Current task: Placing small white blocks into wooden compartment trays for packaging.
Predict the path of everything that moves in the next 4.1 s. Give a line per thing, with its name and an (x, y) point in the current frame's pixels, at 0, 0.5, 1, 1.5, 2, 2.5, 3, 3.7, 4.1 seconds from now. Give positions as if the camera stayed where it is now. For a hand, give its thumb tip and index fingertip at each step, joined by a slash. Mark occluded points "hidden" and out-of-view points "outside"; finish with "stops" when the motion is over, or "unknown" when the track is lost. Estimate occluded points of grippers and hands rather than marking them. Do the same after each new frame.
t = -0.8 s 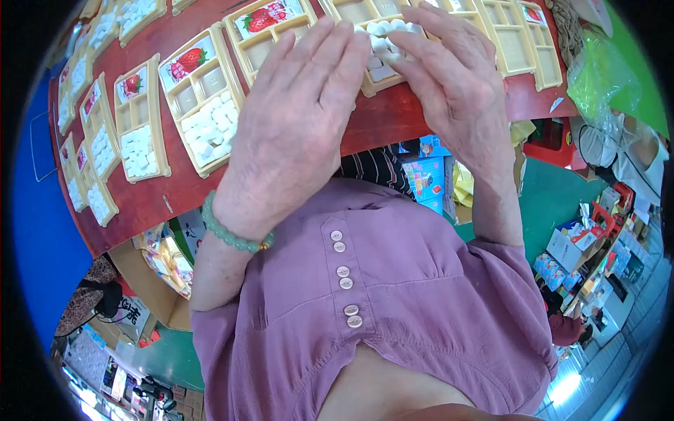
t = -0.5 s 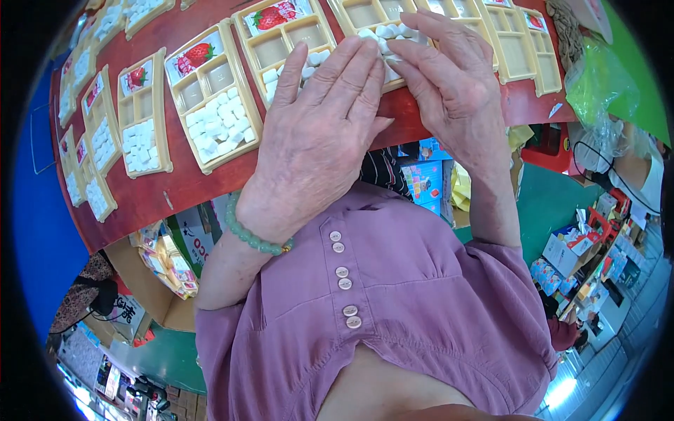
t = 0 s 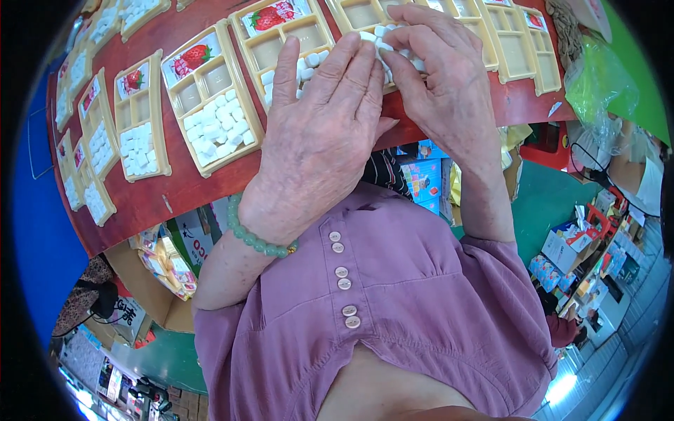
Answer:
small white block: (383, 45) (457, 45) (453, 44) (449, 43) stops
small white block: hidden (434, 63) (430, 58) (438, 51) (450, 47) (453, 34) stops
small white block: hidden hidden hidden hidden hidden hidden (411, 38) (461, 47) hidden
left hand: (365, 122)/(373, 68) (386, 125)/(388, 51) (400, 133)/(399, 47) (398, 136)/(389, 49) (404, 140)/(401, 45) (392, 142)/(384, 47) (389, 148)/(380, 57) (385, 155)/(375, 71) (385, 159)/(383, 82)
right hand: (388, 53)/(393, 36) (453, 57)/(454, 42) (433, 64)/(435, 51) (434, 58)/(436, 43) (441, 57)/(444, 38) (455, 40)/(461, 25) (420, 51)/(416, 35) (473, 48)/(475, 40) (416, 66)/(416, 50)

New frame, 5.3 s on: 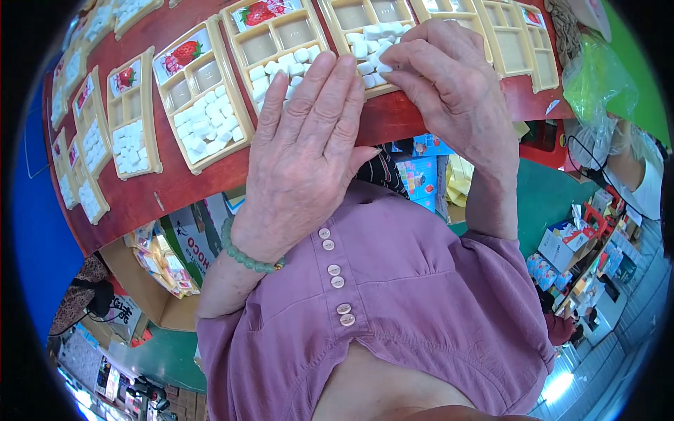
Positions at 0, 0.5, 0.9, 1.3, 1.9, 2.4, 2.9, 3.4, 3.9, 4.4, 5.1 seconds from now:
left hand: (369, 150)/(360, 79) (371, 131)/(374, 57) (357, 131)/(363, 57) (357, 132)/(361, 60) (357, 131)/(360, 47) (362, 127)/(350, 57) (361, 125)/(349, 54) (376, 134)/(366, 44) (389, 140)/(382, 44) (375, 135)/(371, 47) (369, 136)/(368, 46)
right hand: (393, 75)/(392, 58) (431, 66)/(426, 54) (391, 75)/(391, 62) (382, 74)/(382, 62) (371, 118)/(389, 24) (350, 155)/(366, 33) (345, 154)/(359, 44) (375, 155)/(402, 42) (367, 161)/(394, 53) (352, 165)/(385, 59) (436, 118)/(457, 71)

